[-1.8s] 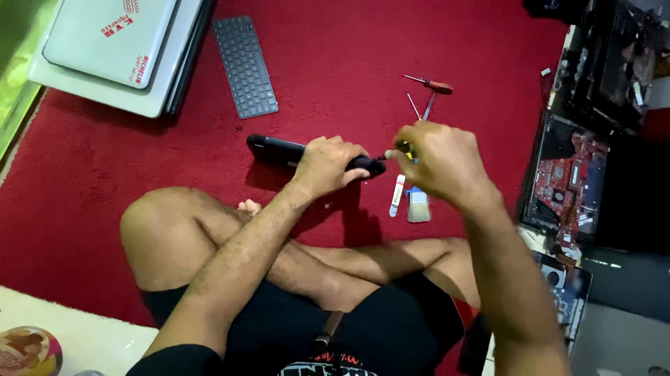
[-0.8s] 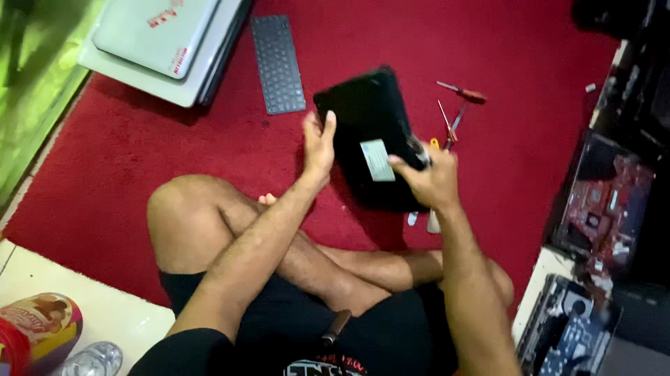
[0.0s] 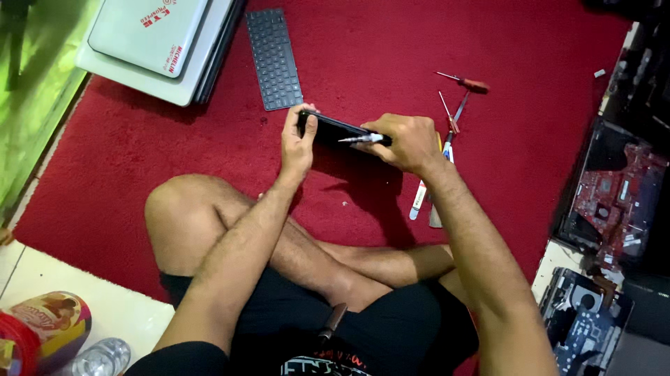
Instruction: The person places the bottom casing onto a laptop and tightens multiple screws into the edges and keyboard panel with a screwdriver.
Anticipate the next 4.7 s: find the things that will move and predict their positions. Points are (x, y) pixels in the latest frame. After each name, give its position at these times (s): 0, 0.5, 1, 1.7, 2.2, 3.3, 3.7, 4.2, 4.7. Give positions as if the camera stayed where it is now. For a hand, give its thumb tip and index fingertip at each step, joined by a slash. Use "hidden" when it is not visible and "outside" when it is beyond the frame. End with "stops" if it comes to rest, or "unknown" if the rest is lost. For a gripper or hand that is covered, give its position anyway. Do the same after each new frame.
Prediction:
small black laptop: (343, 136) (347, 139) (348, 140) (357, 158) (359, 128) (363, 123) stops
black and silver screwdriver: (368, 138) (379, 129) (371, 102) (439, 150) (439, 102) (381, 180) (385, 172) (384, 169) (391, 170)
left hand: (312, 115)/(313, 108) (323, 117)/(316, 112) (315, 150)/(285, 137) (301, 198)/(282, 164) (305, 188)/(285, 153) (248, 122)/(248, 119) (247, 116)/(244, 114) (281, 115)/(276, 119) (344, 157)/(348, 160)
right hand: (364, 146)/(363, 131) (369, 140)/(369, 132) (379, 112)/(372, 103) (429, 144)/(421, 159) (431, 100)/(425, 117) (371, 186)/(376, 189) (374, 177)/(375, 177) (379, 180)/(383, 156) (382, 170)/(389, 162)

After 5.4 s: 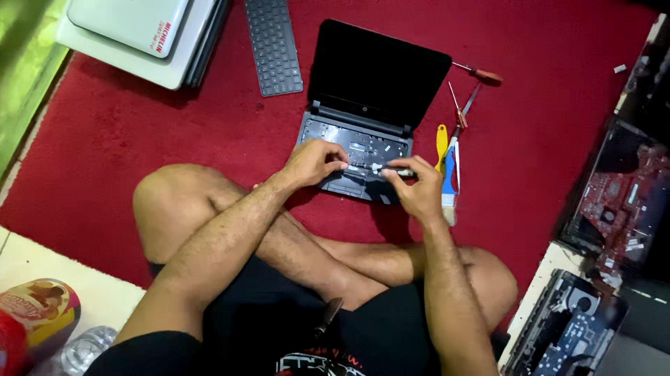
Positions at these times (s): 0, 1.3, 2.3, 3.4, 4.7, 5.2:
black and silver screwdriver: (387, 170) (353, 148) (353, 155) (377, 140) (352, 127) (348, 128)
left hand: (345, 166)/(348, 162) (307, 141)/(305, 138) (242, 111)/(244, 103) (247, 98)/(246, 99) (300, 113)/(298, 118) (303, 125)/(305, 120)
right hand: (384, 171)/(389, 165) (353, 154)/(352, 149) (350, 157)/(358, 150) (370, 138)/(374, 133) (346, 130)/(356, 119) (346, 127)/(353, 121)

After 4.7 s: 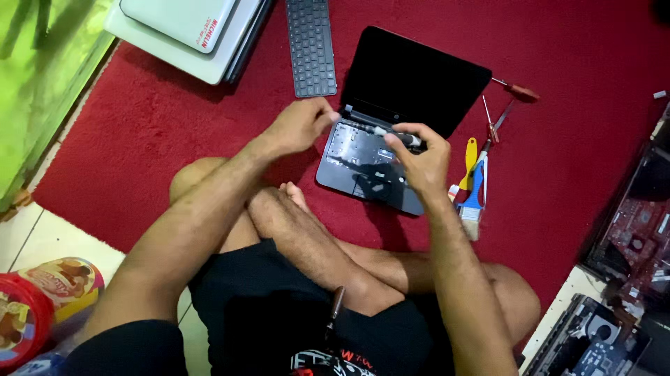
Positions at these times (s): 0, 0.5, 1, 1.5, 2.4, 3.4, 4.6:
black and silver screwdriver: (389, 135) (385, 135) (354, 145) (344, 145) (335, 144) (337, 144) (332, 151)
left hand: (337, 117)/(334, 121) (339, 128)/(341, 124) (311, 95)/(309, 66) (298, 71)/(297, 55) (293, 111)/(286, 99) (312, 76)/(309, 85) (335, 143)/(339, 135)
right hand: (384, 137)/(394, 127) (384, 134)/(391, 128) (348, 147)/(354, 142) (338, 147)/(345, 141) (335, 150)/(322, 125) (333, 147)/(336, 141) (332, 148)/(328, 140)

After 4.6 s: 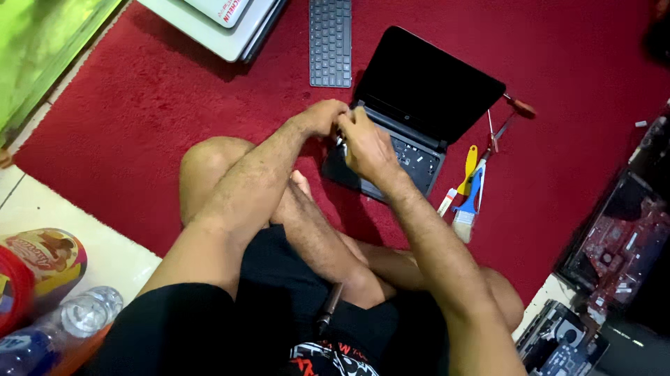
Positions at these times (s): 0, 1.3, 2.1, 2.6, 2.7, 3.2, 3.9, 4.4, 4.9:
black and silver screwdriver: (343, 141) (395, 112) (370, 111) (360, 109) (357, 108) stops
left hand: (341, 134)/(345, 127) (354, 104)/(356, 103) (339, 105)/(347, 101) (330, 60)/(338, 62) (321, 52)/(325, 55) (296, 96)/(295, 89) (298, 95)/(293, 87) (307, 62)/(301, 63) (337, 70)/(337, 72)
right hand: (344, 138)/(341, 129) (393, 113)/(397, 109) (367, 113)/(370, 110) (360, 109)/(356, 95) (353, 106)/(359, 102) (355, 109)/(356, 102) (354, 109)/(359, 103) (354, 111)/(345, 81) (349, 108)/(354, 103)

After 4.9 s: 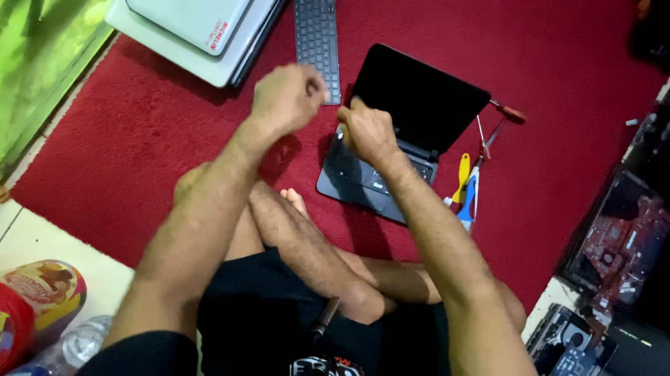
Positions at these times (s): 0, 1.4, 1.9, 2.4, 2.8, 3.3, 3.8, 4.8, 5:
black and silver screwdriver: (344, 128) (380, 137) (370, 132) (364, 129) (366, 130) (366, 129) (363, 131) (362, 135) (369, 133)
left hand: (325, 93)/(325, 95) (346, 141)/(353, 126) (339, 118)/(342, 109) (309, 86)/(305, 88) (291, 118)/(295, 111) (294, 112)/(290, 112) (310, 84)/(300, 87) (346, 160)/(344, 162) (352, 157)/(352, 156)
right hand: (340, 127)/(344, 122) (380, 137)/(381, 133) (366, 136)/(368, 134) (366, 130)/(353, 107) (365, 134)/(357, 113) (364, 133)/(355, 110) (359, 126)/(365, 121) (364, 132)/(362, 120) (368, 136)/(369, 130)

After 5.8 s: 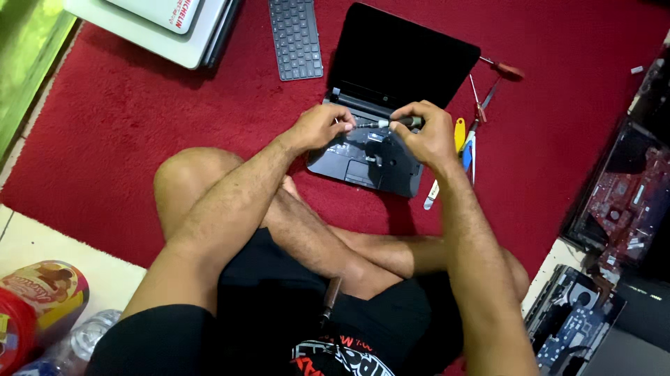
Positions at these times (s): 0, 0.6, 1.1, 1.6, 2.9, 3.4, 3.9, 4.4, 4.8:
black and silver screwdriver: (392, 123) (397, 137) (377, 136) (376, 138) (382, 139) (409, 132) (409, 131) (404, 127) (398, 122)
left hand: (354, 126)/(354, 127) (340, 150)/(350, 124) (337, 141)/(347, 125) (271, 89)/(270, 82) (357, 124)/(358, 127) (372, 136)/(373, 130) (373, 133)/(373, 127) (371, 151)/(370, 111) (369, 122)/(369, 120)
right hand: (392, 126)/(392, 117) (393, 139)/(394, 136) (372, 134)/(377, 135) (375, 138)/(372, 118) (378, 147)/(380, 136) (408, 134)/(409, 126) (411, 139)/(410, 128) (404, 129)/(404, 124) (393, 126)/(388, 102)

